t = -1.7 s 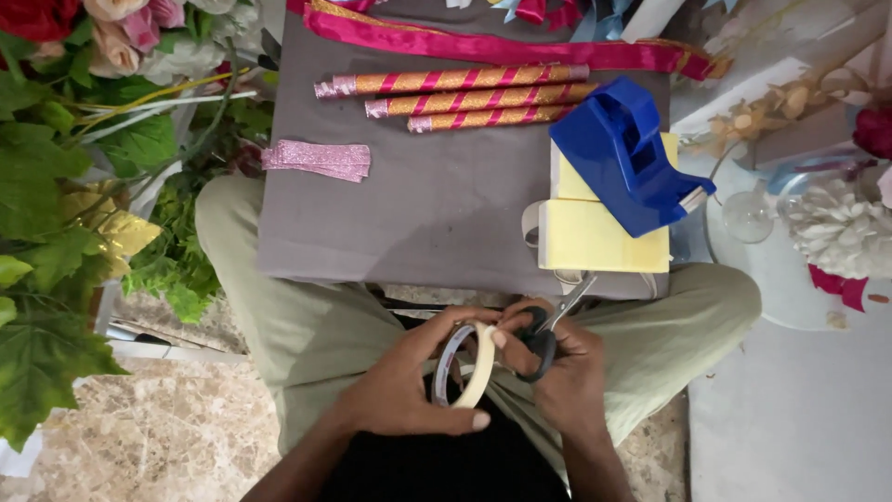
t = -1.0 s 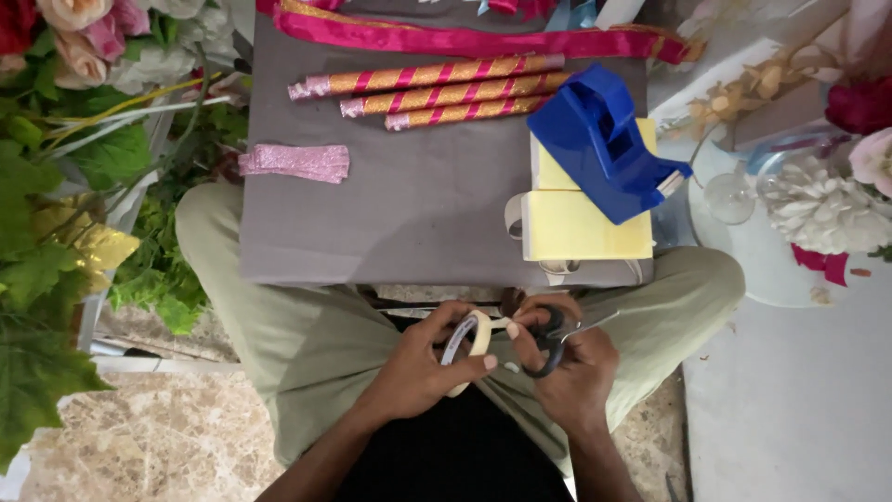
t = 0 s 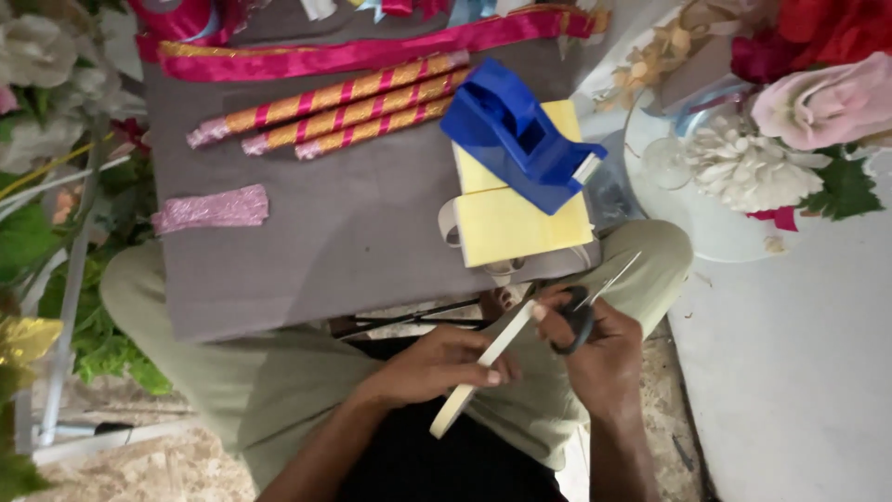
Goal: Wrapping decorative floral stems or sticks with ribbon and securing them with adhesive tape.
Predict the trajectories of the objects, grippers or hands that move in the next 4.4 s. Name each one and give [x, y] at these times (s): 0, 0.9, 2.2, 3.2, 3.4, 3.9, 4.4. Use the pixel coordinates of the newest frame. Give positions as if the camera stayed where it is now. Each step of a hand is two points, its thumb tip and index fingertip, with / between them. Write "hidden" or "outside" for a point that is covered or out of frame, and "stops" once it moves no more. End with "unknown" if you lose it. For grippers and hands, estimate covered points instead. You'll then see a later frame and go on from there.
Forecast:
cream adhesive tape roll: [457, 399] [525, 342] stops
black-handled scissors: [590, 303] [609, 249] [605, 245] [619, 297] [615, 296] stops
left hand: [491, 381]/[502, 382] [560, 266]/[563, 300] [556, 250]/[567, 286] [559, 262]/[568, 291] stops
right hand: [541, 314]/[543, 307] [569, 248]/[570, 255] [566, 244]/[574, 256] [617, 315]/[641, 339] [613, 313]/[638, 334] stops

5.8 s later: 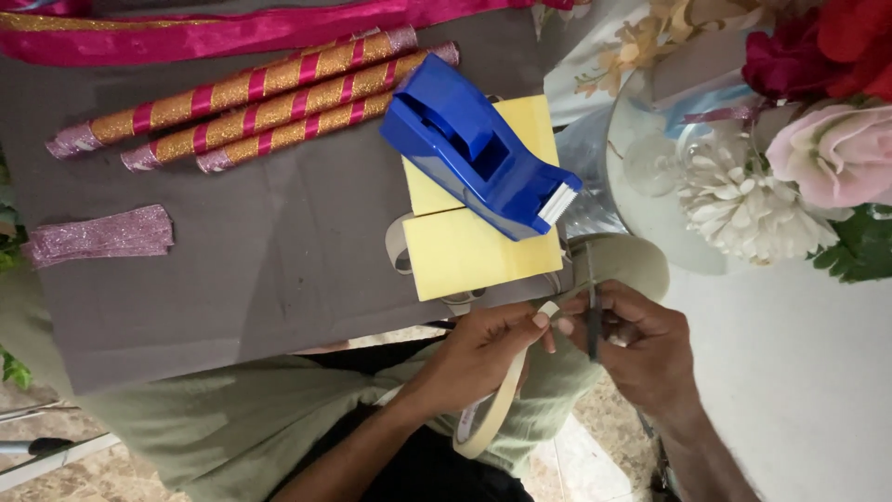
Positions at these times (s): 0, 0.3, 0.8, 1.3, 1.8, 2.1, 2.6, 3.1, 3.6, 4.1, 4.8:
cream adhesive tape roll: [486, 414] [486, 416] [473, 416] [471, 408] [481, 401] [497, 390] [501, 388] [500, 389] [496, 388] stops
black-handled scissors: [592, 297] [594, 292] [582, 291] [603, 257] [590, 252] [606, 263] [580, 257] [580, 255] [605, 294] [597, 332] [590, 327]
left hand: [541, 325]/[549, 357] [541, 329]/[549, 359] [532, 333]/[535, 368] [524, 316]/[531, 356] [525, 305]/[537, 342] [531, 294]/[541, 330] [532, 292]/[543, 325] [531, 292]/[545, 326] [530, 290]/[546, 319] [534, 293]/[550, 324] [532, 294]/[550, 326]
right hand: [567, 331]/[570, 311] [563, 324]/[564, 306] [558, 321]/[560, 312] [573, 282]/[578, 285] [563, 267]/[568, 284] [586, 279]/[595, 292] [575, 284]/[585, 278] [562, 273]/[587, 278] [599, 326]/[597, 332] [596, 355]/[622, 378] [588, 351]/[614, 373]

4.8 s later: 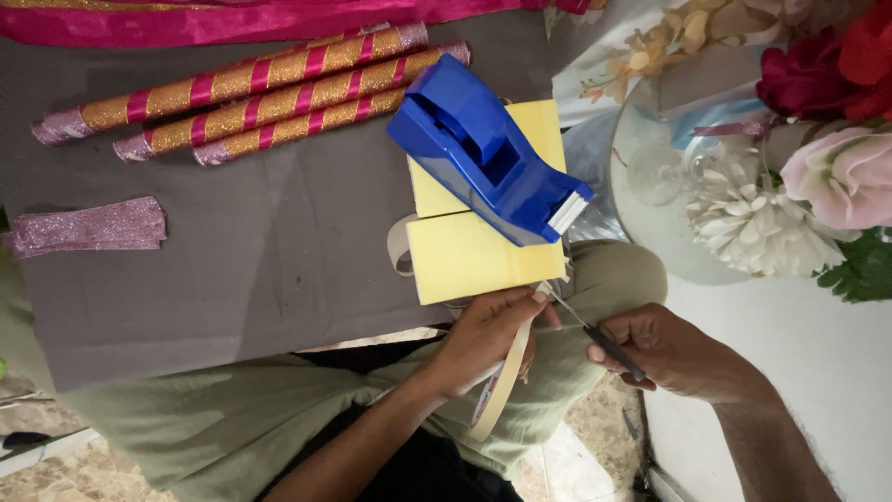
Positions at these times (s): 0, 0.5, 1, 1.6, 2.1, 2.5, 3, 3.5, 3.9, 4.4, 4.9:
cream adhesive tape roll: [495, 395] [495, 395] [487, 399] [486, 411] [490, 407] [495, 406] [506, 404] [502, 401] [500, 400] [502, 396] [512, 394]
black-handled scissors: [592, 332] [595, 332] [599, 340] [594, 365] [595, 375] [610, 387] [610, 306] [619, 278] [604, 254] [592, 252] [588, 315]
left hand: [539, 298]/[556, 331] [540, 297]/[555, 329] [538, 306]/[553, 340] [540, 323]/[549, 328] [540, 335]/[543, 334] [538, 324]/[546, 321] [546, 326]/[557, 312] [538, 306]/[556, 306] [533, 304]/[560, 309] [532, 302]/[560, 309] [539, 300]/[567, 312]
right hand: [590, 356]/[615, 378] [593, 351]/[624, 375] [595, 361]/[618, 383] [612, 400]/[619, 411] [616, 402]/[613, 418] [621, 416]/[611, 418] [575, 329]/[577, 315] [584, 298]/[592, 299] [572, 267]/[582, 277] [578, 268]/[589, 269] [556, 313]/[562, 317]

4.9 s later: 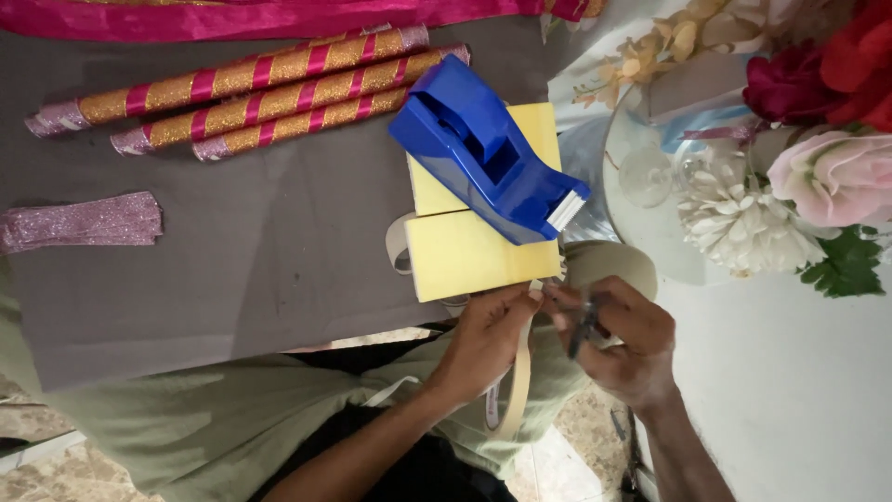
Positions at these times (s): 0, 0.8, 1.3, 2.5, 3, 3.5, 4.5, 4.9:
cream adhesive tape roll: [509, 393] [503, 394] [499, 394] [494, 398] [484, 407] [488, 396] stops
black-handled scissors: [584, 315] [549, 308] [600, 339] [587, 328] [604, 339] [575, 312] [538, 307] [594, 336]
left hand: [536, 300]/[562, 313] [527, 294]/[538, 325] [527, 298]/[547, 328] [530, 301]/[548, 333] [529, 315]/[541, 348] [520, 306]/[533, 338] [516, 293]/[537, 324] [516, 299]/[539, 328]
right hand: [552, 314]/[558, 317] [544, 319]/[563, 323] [591, 366]/[611, 382] [586, 351]/[618, 370] [607, 366]/[634, 375] [567, 354]/[561, 325] [527, 329]/[551, 329] [591, 374]/[599, 377]

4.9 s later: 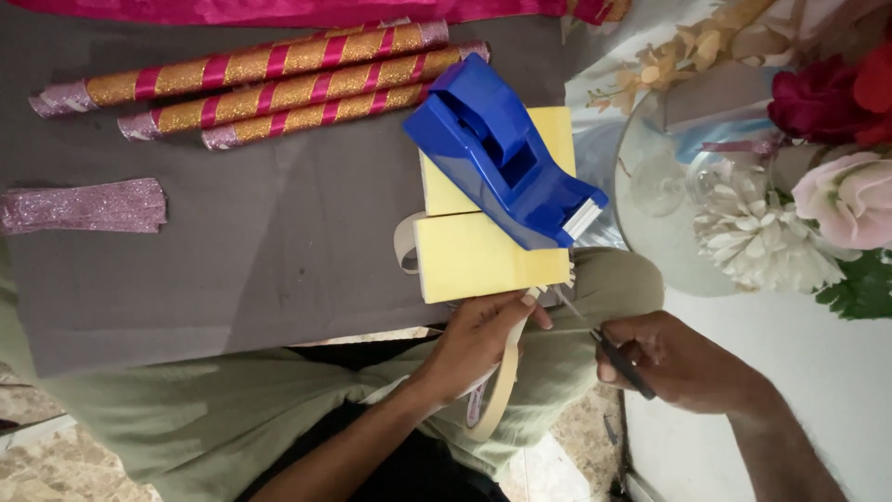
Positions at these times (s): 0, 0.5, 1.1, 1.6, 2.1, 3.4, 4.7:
black-handled scissors: [602, 340] [584, 337] [583, 336] [589, 345] [583, 315] [550, 269] [574, 337]
right hand: [597, 378]/[606, 382] [577, 363]/[615, 381] [578, 356]/[609, 377] [587, 372]/[622, 384] [571, 360]/[606, 351] [536, 278]/[574, 271] [575, 357]/[600, 378]

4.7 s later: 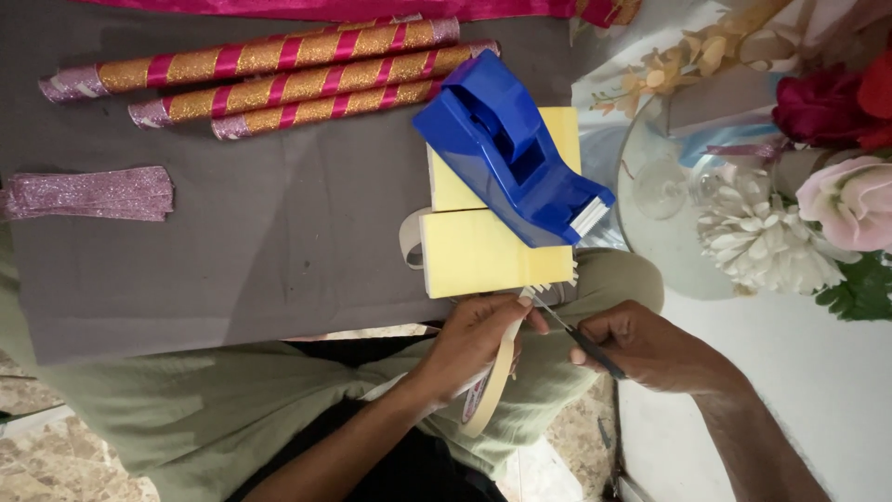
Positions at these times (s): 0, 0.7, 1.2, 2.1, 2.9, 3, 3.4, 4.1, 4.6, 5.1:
cream adhesive tape roll: [485, 392] [467, 402] [478, 390] stops
black-handled scissors: [576, 335] [585, 340] [564, 281] [564, 278] [567, 336] [567, 336] [569, 334] [586, 336] [547, 277] [534, 266]
left hand: [520, 302]/[537, 327] [518, 318]/[531, 350] [515, 298]/[532, 326] [513, 298]/[532, 323] [515, 301]/[531, 325] [514, 301]/[531, 326] [515, 303]/[533, 330] [509, 306]/[524, 335] [508, 299]/[520, 328] [512, 295]/[506, 334]
right hand: [576, 354]/[601, 375] [588, 371]/[613, 384] [549, 303]/[587, 299] [545, 305]/[583, 300] [566, 357]/[587, 377] [566, 357]/[586, 377] [567, 358]/[592, 375] [585, 368]/[598, 375] [535, 301]/[574, 300] [523, 283]/[561, 291]

